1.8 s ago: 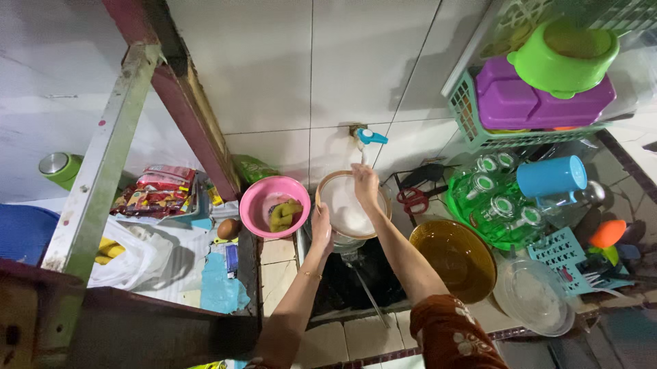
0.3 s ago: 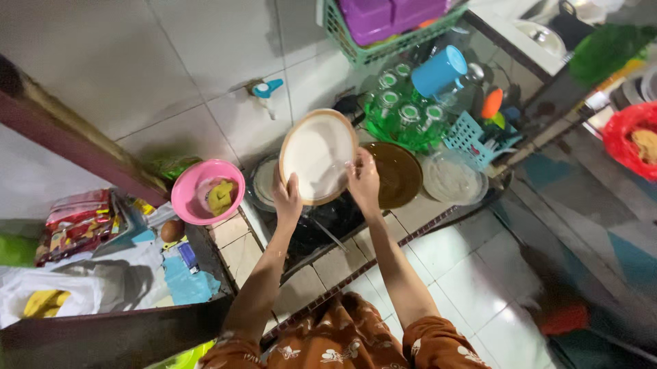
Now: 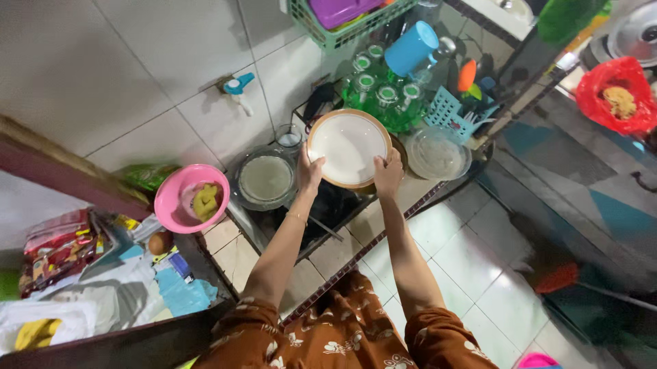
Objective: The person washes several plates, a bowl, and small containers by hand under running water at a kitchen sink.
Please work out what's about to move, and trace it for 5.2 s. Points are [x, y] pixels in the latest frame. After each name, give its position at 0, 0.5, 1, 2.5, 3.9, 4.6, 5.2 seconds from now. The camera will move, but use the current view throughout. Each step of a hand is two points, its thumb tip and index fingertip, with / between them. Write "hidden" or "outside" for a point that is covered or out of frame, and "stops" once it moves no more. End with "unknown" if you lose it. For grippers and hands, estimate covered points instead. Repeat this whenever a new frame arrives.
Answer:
white plate with tan rim: [349, 149] [360, 156] [358, 161] [357, 162] [338, 152] [316, 167] [327, 173]
amber glass plate stack: [398, 159] [398, 159] [398, 159] [354, 193] [336, 106] [307, 145] [323, 155]
left hand: [324, 156]/[312, 138] [337, 161]/[324, 148] [333, 165]/[325, 157] [336, 167]/[316, 161] [309, 150]/[299, 141] [286, 165]/[279, 147] [301, 168]/[296, 151]
right hand: [377, 157]/[386, 148] [386, 164]/[396, 156] [381, 168]/[392, 165] [383, 167]/[396, 164] [365, 160]/[379, 146] [338, 163]/[350, 150] [346, 168]/[357, 158]

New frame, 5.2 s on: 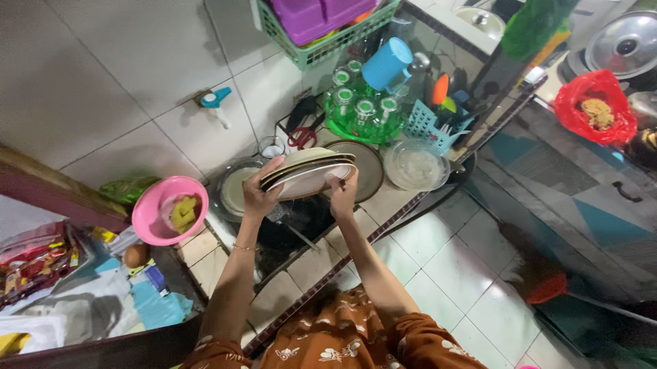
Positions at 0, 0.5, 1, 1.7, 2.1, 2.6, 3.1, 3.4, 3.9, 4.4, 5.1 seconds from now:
white plate with tan rim: [311, 179] [409, 199] [532, 244] [562, 201] [538, 196] [533, 193] [590, 173] [631, 173] [609, 197] [607, 199] [606, 204]
amber glass plate stack: [306, 162] [371, 160] [497, 203] [590, 233] [560, 226] [554, 223] [596, 151] [633, 169] hidden hidden hidden
grey and teal cabinet door: [585, 205] [585, 205] [585, 205] [585, 205] [641, 217] [639, 213] [628, 231] [627, 236] [625, 235] [631, 234] [634, 232]
left hand: [284, 176]/[279, 159] [383, 194]/[378, 188] [500, 235]/[497, 227] [543, 197]/[539, 188] [523, 192]/[518, 187] [521, 191]/[512, 184] [569, 166]/[578, 150] [607, 170]/[632, 164] [603, 193]/[619, 192] [614, 191]/[612, 189] [618, 195]/[613, 194]
right hand: [330, 174]/[341, 164] [445, 204]/[452, 184] [585, 252]/[582, 244] [633, 220]/[625, 223] [621, 201]/[622, 208] [620, 204]/[618, 210] [604, 232]/[600, 237] [601, 238]/[598, 241] [597, 247]/[593, 251] [603, 246]/[601, 249] [609, 240]/[606, 246]

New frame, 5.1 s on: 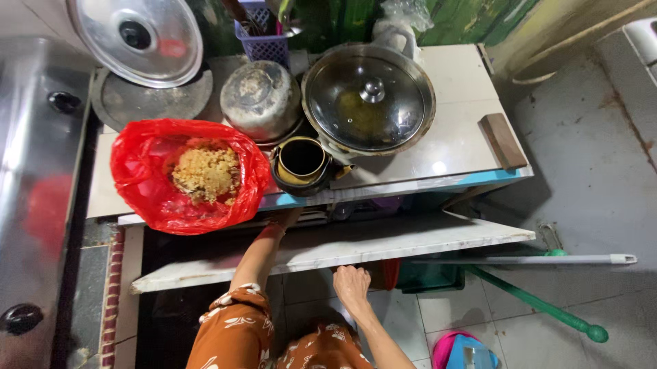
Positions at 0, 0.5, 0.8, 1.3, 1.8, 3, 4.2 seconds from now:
grey and teal cabinet door: [347, 249] [335, 226] [336, 222] [341, 221] [339, 220] [346, 222] [346, 222]
small black and gold teapot: [302, 164] [302, 164] [302, 164] [302, 164] [296, 177] [155, 110] [87, 184]
left hand: [308, 198]/[305, 195] [312, 266]/[314, 255] [279, 284]/[279, 275] [294, 225]/[291, 191] [281, 201]/[287, 187] [160, 129]/[143, 107] outside
right hand: [340, 273]/[344, 281] [326, 243]/[328, 245] [321, 228]/[321, 227] [318, 223]/[325, 229] [317, 230]/[319, 222] [280, 224]/[285, 226] [114, 329]/[113, 342]

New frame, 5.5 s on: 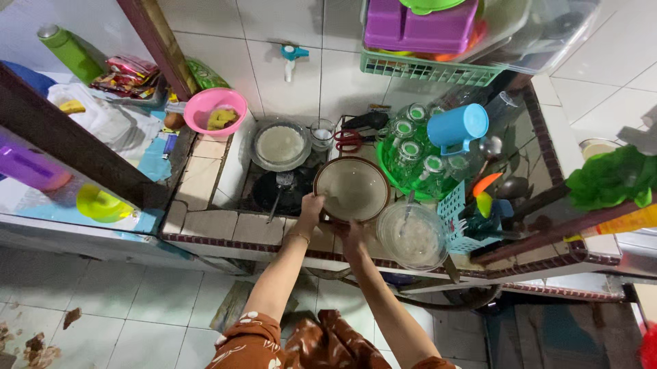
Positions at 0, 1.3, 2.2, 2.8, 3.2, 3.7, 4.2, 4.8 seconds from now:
cream bowl with dark brown rim: [351, 191] [316, 93] stops
clear patterned glass plate: [280, 146] [280, 146] [280, 146] [284, 123] [297, 118] [346, 99] [336, 108] [338, 115]
small clear round container: [280, 144] [271, 126] [252, 139] [242, 133] [247, 131] [264, 104] [261, 85] [244, 70]
left hand: [325, 194]/[327, 198] [266, 145]/[262, 138] [237, 158]/[240, 153] [230, 161]/[238, 153] [236, 161]/[244, 157] [262, 141]/[258, 133] [271, 118]/[269, 117] [305, 81]/[309, 86]
right hand: [349, 213]/[339, 210] [285, 36]/[296, 13] [303, 91]/[305, 87] [286, 124]/[291, 126] [304, 119]/[306, 121] [349, 102]/[351, 103] [339, 109]/[340, 113] [342, 103]/[344, 105]

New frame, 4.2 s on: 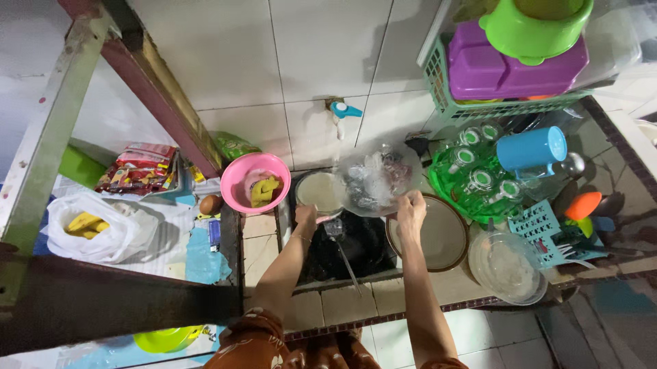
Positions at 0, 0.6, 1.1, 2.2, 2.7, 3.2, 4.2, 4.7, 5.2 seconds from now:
clear patterned glass plate: [377, 178] [375, 183] [361, 192] [338, 181] [347, 192] [369, 195] [322, 171] [341, 182] [353, 180]
left hand: [314, 204]/[309, 201] [345, 163]/[348, 165] [330, 168]/[342, 168] [308, 187]/[309, 175] [307, 185]/[332, 182] [338, 154]/[352, 168] [296, 168]/[304, 174] [299, 184]/[310, 190] [327, 155]/[335, 165]
right hand: [399, 196]/[401, 200] [403, 192]/[407, 193] [391, 179]/[389, 176] [340, 177]/[348, 153] [367, 212]/[363, 210] [390, 198]/[385, 196] [335, 155]/[337, 137] [357, 184]/[383, 176] [349, 196]/[351, 185]

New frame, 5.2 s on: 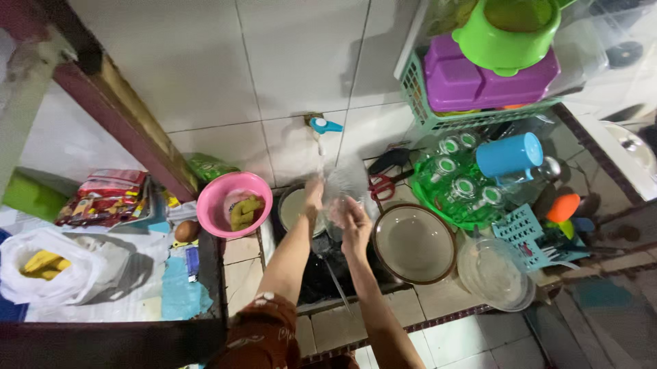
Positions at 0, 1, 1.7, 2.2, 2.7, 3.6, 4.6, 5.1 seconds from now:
cream bowl with dark brown rim: [414, 244] [414, 244] [414, 244] [414, 244] [417, 251] [382, 241] [349, 250] [355, 247]
clear patterned glass plate: [346, 193] [330, 196] [332, 215] [350, 209] [349, 233] [323, 245] [342, 245] [339, 235]
blue tap handle: [324, 125] [324, 125] [341, 124] [326, 143] stops
left hand: [318, 167]/[327, 177] [307, 208]/[305, 198] [314, 228]/[305, 205] [326, 236]/[337, 212] [327, 247]/[323, 223] [306, 236]/[309, 235] [322, 246]/[314, 238] [327, 242]/[314, 241]
right hand: [342, 209]/[345, 198] [332, 193]/[331, 176] [357, 122]/[366, 112] [388, 221]/[390, 219] [414, 270]/[422, 267] [402, 258]/[409, 244] [372, 263]/[377, 270] [373, 262]/[382, 271]

